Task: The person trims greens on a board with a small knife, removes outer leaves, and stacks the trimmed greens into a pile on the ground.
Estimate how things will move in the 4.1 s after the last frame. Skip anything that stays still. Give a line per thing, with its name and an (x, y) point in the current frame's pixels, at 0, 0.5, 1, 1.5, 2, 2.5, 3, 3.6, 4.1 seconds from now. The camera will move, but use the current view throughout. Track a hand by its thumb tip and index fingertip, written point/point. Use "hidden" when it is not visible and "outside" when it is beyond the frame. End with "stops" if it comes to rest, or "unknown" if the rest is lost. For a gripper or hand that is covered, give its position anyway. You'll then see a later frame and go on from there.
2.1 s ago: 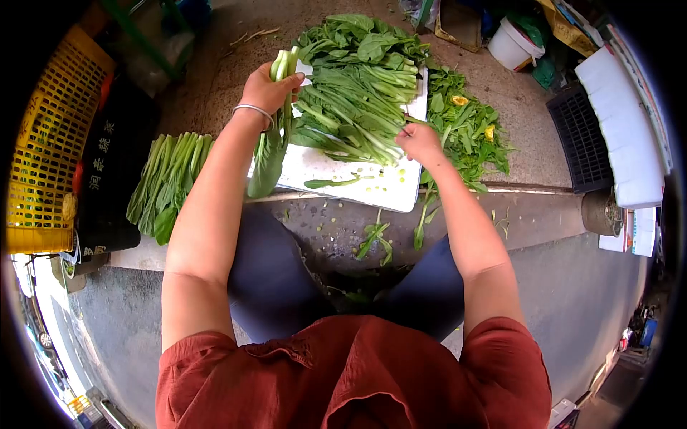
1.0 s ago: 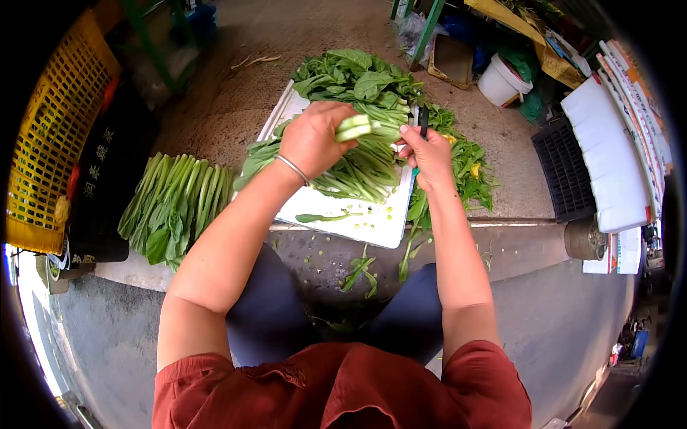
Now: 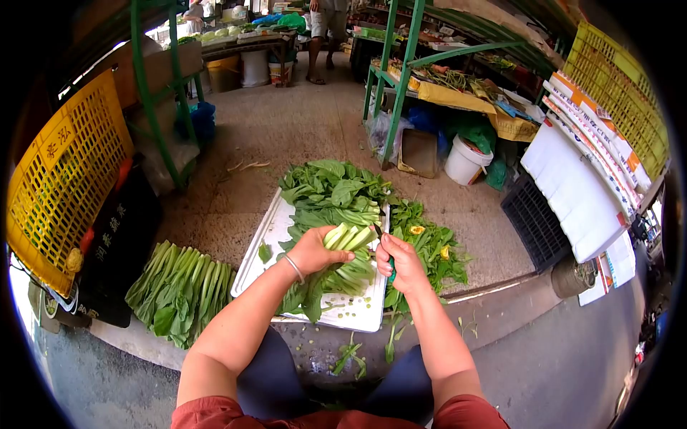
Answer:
small knife with teal handle: (385, 252) (453, 244) (376, 261) (400, 227) (382, 232) (367, 240) (372, 243) (420, 238) (425, 249)
bunch of leafy greens: (325, 257) (305, 247) (278, 253) (296, 236) (319, 246) (315, 243) (319, 252) (295, 262) (287, 253)
thick leafy green stalk: hidden hidden (336, 255) (353, 222) (359, 238) (354, 238) (351, 245) (371, 269) (382, 261)
left hand: (353, 258)/(351, 241) (319, 225)/(317, 218) (299, 226)/(292, 218) (312, 239)/(303, 223) (346, 253)/(341, 229) (337, 249)/(334, 229) (337, 259)/(328, 233) (320, 243)/(310, 234) (307, 250)/(297, 230)
right hand: (385, 236)/(379, 243) (457, 224)/(451, 230) (367, 274)/(372, 274) (382, 235)/(388, 226) (379, 237)/(377, 238) (366, 246)/(367, 229) (374, 241)/(367, 233) (411, 219)/(409, 231) (428, 217)/(421, 227)

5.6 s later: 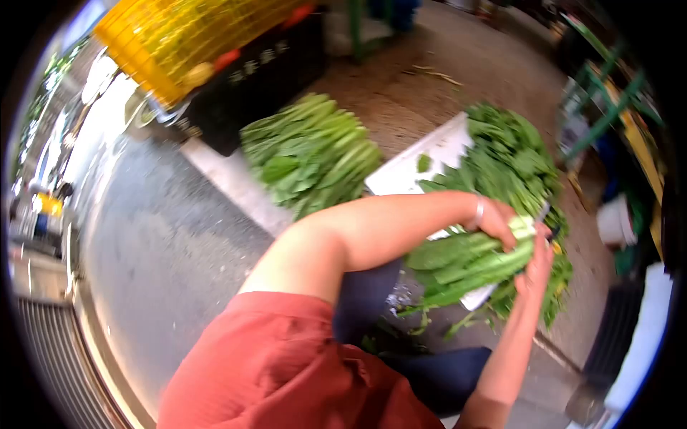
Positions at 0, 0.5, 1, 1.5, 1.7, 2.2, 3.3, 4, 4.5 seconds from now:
small knife with teal handle: (542, 218) (559, 238) (557, 243) (564, 274) (563, 274) (548, 264) hidden (514, 233) (505, 224)
bunch of leafy greens: (474, 261) (486, 277) (505, 249) (422, 140) (323, 112) (298, 125) (292, 126) stops
thick leafy green stalk: (483, 277) (499, 289) hidden hidden hidden hidden hidden hidden hidden
left hand: (505, 252)/(515, 245) (531, 259)/(533, 246) (510, 257)/(527, 231) (442, 151)/(445, 119) (342, 111)/(344, 81) (310, 140)/(304, 105) (497, 192)/(495, 171) (498, 185)/(498, 171) (492, 175)/(488, 166)
right hand: (540, 226)/(534, 219) (545, 236)/(541, 230) (565, 235)/(557, 228) (573, 257)/(559, 246) (567, 258)/(555, 250) (542, 254)/(535, 248) (496, 215)/(500, 215) (492, 217)/(503, 212) (488, 207)/(495, 204)

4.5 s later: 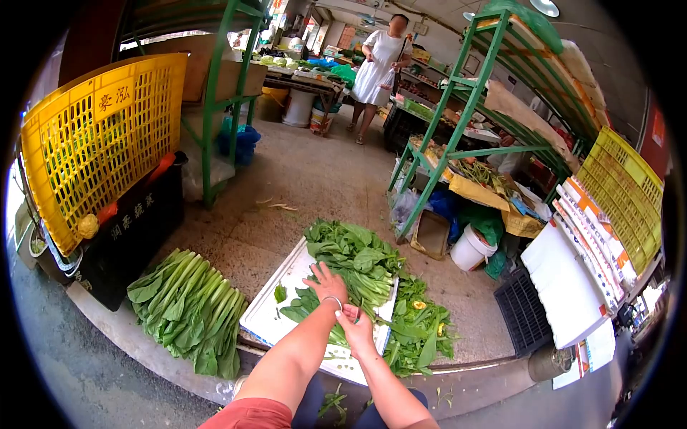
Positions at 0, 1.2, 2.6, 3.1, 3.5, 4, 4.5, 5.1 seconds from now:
left hand: (337, 284)/(332, 278) (335, 291)/(330, 282) (330, 297)/(324, 286) (329, 299)/(323, 288) (336, 307)/(329, 291) (336, 304)/(328, 293) (327, 307)/(322, 301) (341, 313)/(332, 301)
right hand: (339, 312)/(344, 306) (334, 313)/(343, 309) (330, 316)/(337, 310) (331, 315)/(342, 311) (332, 317)/(340, 311) (326, 320)/(335, 315) (333, 322)/(343, 320) (332, 320)/(338, 315)

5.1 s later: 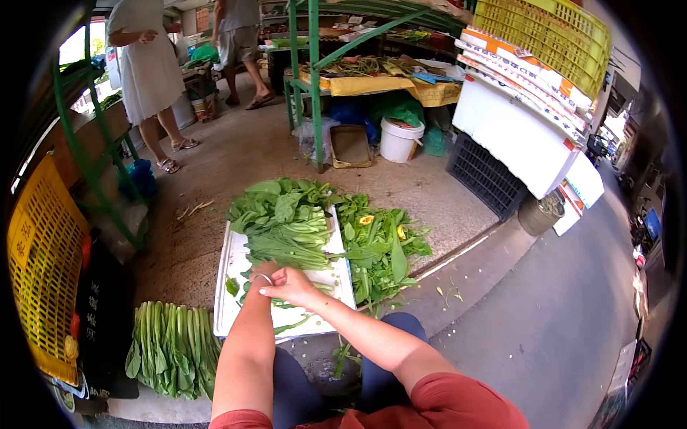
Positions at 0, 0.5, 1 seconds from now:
small knife with teal handle: hidden (293, 258) (305, 239)
left hand: (288, 273)/(276, 267) (285, 263)/(273, 263) (296, 248)/(293, 247)
right hand: (262, 292)/(272, 281) (272, 273)/(275, 271) (283, 254)/(288, 250)

